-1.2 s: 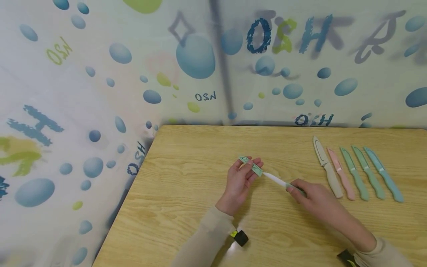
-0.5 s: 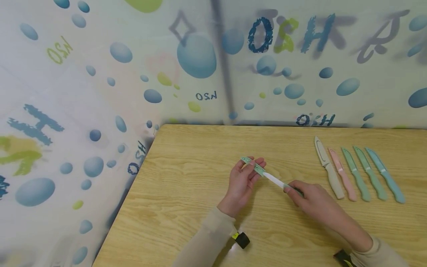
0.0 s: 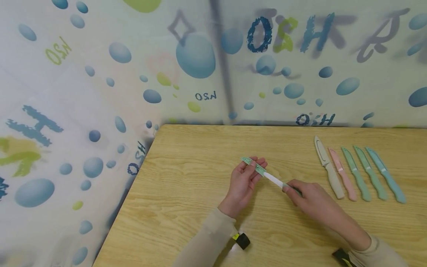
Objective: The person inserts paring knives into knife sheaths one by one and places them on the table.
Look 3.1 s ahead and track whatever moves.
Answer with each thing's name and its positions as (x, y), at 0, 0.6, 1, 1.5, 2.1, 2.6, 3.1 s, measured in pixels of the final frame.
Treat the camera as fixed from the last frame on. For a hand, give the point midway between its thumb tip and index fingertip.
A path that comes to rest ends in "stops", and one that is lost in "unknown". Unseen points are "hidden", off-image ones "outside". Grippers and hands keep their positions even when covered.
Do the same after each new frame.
green-handled paring knife: (283, 185) (280, 184) (280, 184) (278, 182) stops
light green knife sheath: (254, 165) (255, 166) (256, 166) (259, 168) (262, 170) stops
left hand: (253, 160) (254, 161) (256, 161) (258, 162) (261, 164) (263, 165) (264, 167)

